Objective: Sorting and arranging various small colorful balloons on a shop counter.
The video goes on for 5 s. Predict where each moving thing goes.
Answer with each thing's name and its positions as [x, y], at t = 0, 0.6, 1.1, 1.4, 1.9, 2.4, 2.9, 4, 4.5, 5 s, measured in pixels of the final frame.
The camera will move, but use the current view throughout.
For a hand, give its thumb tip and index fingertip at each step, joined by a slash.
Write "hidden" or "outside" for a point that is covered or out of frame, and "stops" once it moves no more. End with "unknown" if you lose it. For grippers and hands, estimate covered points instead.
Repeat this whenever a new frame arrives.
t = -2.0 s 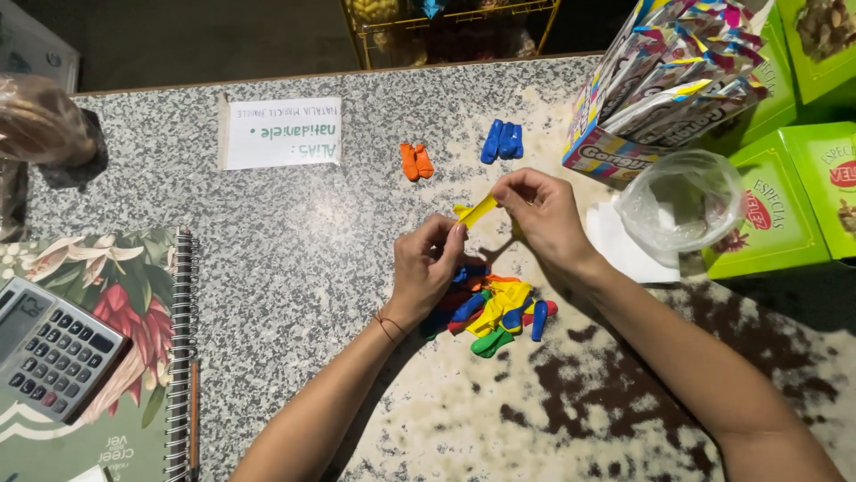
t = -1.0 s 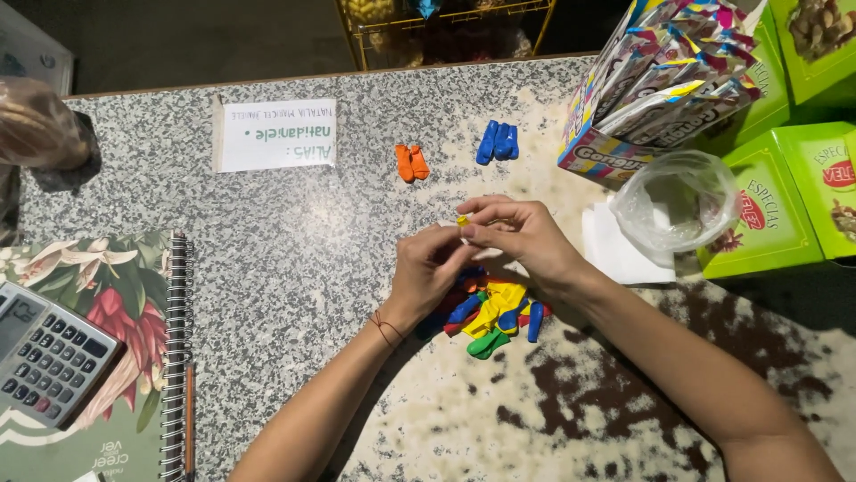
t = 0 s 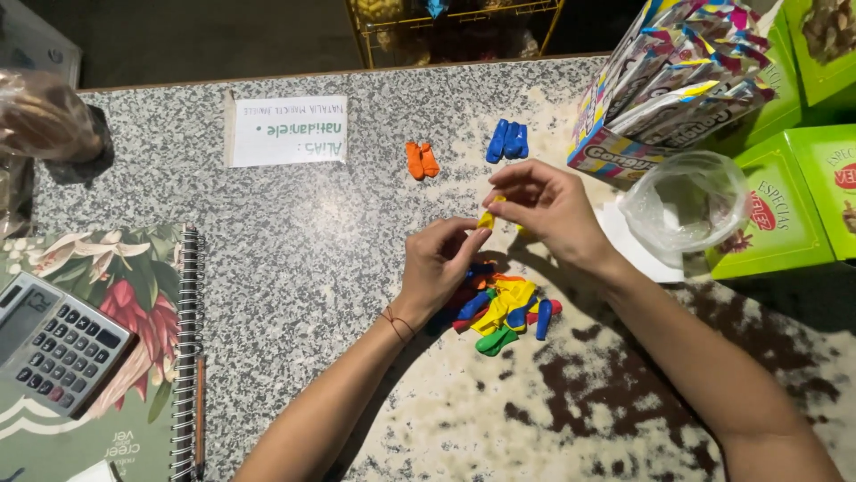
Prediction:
yellow balloon: [490, 214] [514, 216] [543, 219] [549, 213] stops
yellow balloon: hidden hidden hidden [514, 287] [514, 271] [483, 230] [474, 217] [483, 217] [490, 221] [527, 204]
left hand: [485, 230]/[485, 228] [440, 213]/[463, 241] [440, 213]/[464, 244] [438, 214]/[462, 244] [511, 267]/[508, 250] [487, 232]/[488, 233] [472, 226]/[481, 220] [481, 230]/[482, 228] [484, 237]/[488, 233] [498, 249]/[497, 252]
right hand: [483, 212]/[491, 176] [512, 231]/[503, 212] [527, 218]/[526, 196] [531, 299]/[537, 280] [523, 274]/[532, 264] [486, 250]/[482, 229] [482, 226]/[476, 217] [471, 239]/[470, 235] [472, 229]/[473, 230] [526, 179]/[524, 181]

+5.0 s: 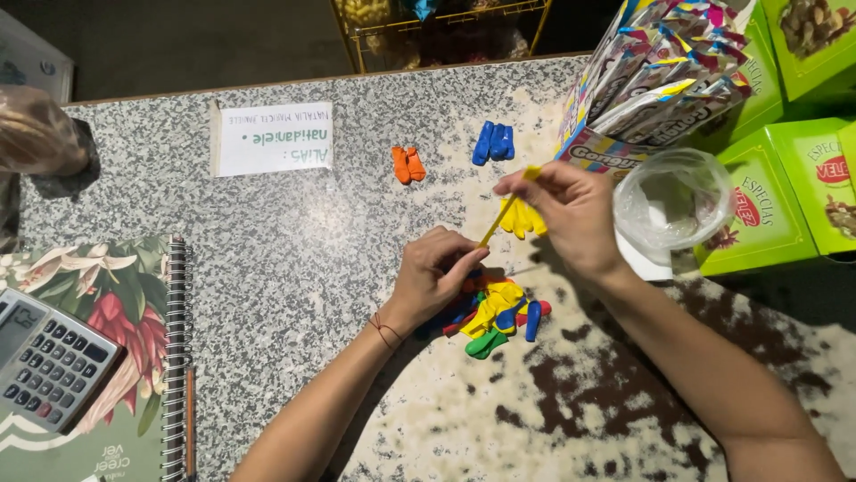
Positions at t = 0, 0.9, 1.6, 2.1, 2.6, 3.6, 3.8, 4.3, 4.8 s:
yellow balloon: [507, 208] [540, 230] [533, 226] stops
blue balloon: hidden hidden hidden hidden [465, 262] [462, 219] stops
left hand: [483, 252]/[483, 256] [457, 232]/[464, 224] [450, 227]/[460, 225] [448, 225]/[460, 227] [447, 223]/[461, 225] [464, 231]/[467, 224] [461, 228]/[460, 221] [461, 228]/[459, 232] [467, 233]/[465, 234]
right hand: [506, 183]/[505, 185] [535, 235]/[529, 227] [521, 230]/[514, 217] [475, 275]/[476, 267] [465, 271]/[464, 264] [465, 244]/[464, 230] [461, 242]/[459, 234] [466, 230]/[463, 221] [465, 225]/[466, 219]

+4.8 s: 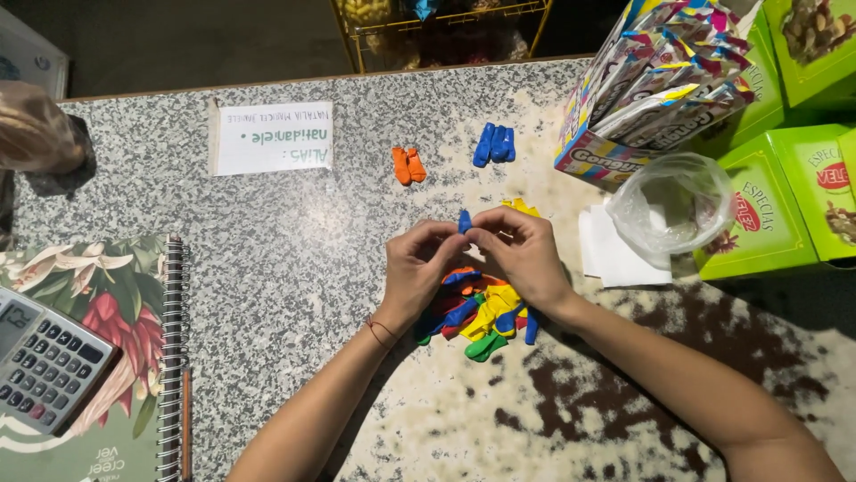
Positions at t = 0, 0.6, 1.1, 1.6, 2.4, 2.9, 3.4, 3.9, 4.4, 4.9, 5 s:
blue balloon: [464, 222] [459, 219] [470, 224] [474, 228] [478, 231] [502, 142] stops
blue balloon: hidden hidden hidden hidden hidden hidden hidden [461, 277] [477, 257] [454, 223] [449, 221]
left hand: [468, 234]/[466, 235] [464, 231]/[459, 235] [470, 240]/[468, 234] [474, 243]/[474, 245] [476, 247]/[469, 256] [460, 230]/[462, 245] [457, 233]/[458, 248] [419, 209]/[436, 227] [464, 235]/[472, 228] [466, 230]/[468, 238] [457, 226]/[459, 238]
right hand: [466, 226]/[467, 220] [455, 227]/[456, 224] [462, 238]/[461, 221] [469, 234]/[469, 220] [477, 229]/[483, 211] [499, 145]/[500, 115] [497, 122]/[500, 104] [472, 278]/[474, 267] [488, 258]/[490, 252] [471, 222]/[472, 214] [461, 241]/[459, 232]

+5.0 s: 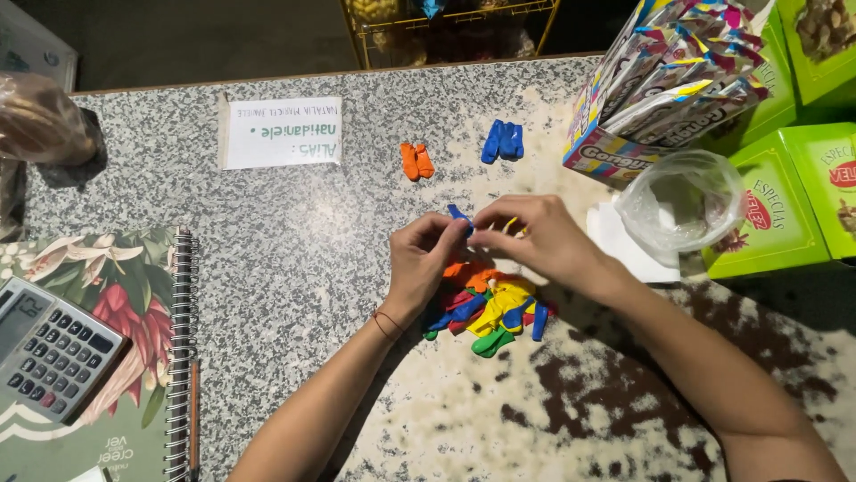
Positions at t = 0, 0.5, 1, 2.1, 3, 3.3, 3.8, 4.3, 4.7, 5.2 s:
blue balloon: [459, 217] [466, 213] [468, 217] [480, 217] [485, 211] [521, 137] [496, 134] [501, 140] stops
left hand: [467, 222]/[468, 234] [460, 219]/[466, 231] [458, 220]/[461, 231] [478, 231]/[480, 229] [473, 230]/[475, 227] [459, 219]/[469, 222] [456, 221]/[469, 229] [421, 204]/[447, 212] [407, 202]/[438, 215] [459, 200]/[465, 230]
right hand: [470, 236]/[469, 228] [467, 225]/[464, 214] [479, 210]/[472, 213] [468, 223]/[467, 216] [475, 222]/[476, 206] [514, 142]/[516, 127] [485, 139]/[485, 121] [498, 170]/[496, 152] [479, 226]/[479, 212] [493, 230]/[492, 216]

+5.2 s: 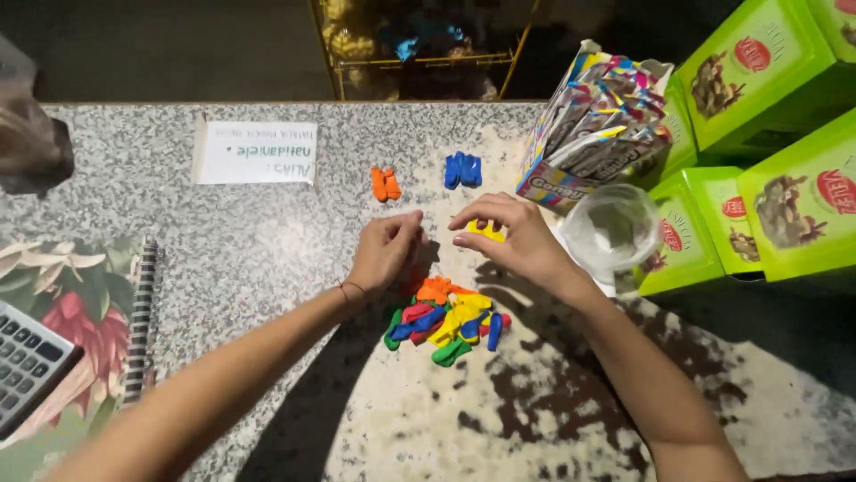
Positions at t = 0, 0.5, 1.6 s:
orange balloon: [437, 288] [437, 288] [443, 271]
left hand: [423, 214]/[428, 243] [385, 207]/[408, 231] [406, 219]/[418, 227]
right hand: [452, 240]/[451, 228] [430, 283]/[418, 255] [447, 263]/[437, 254]

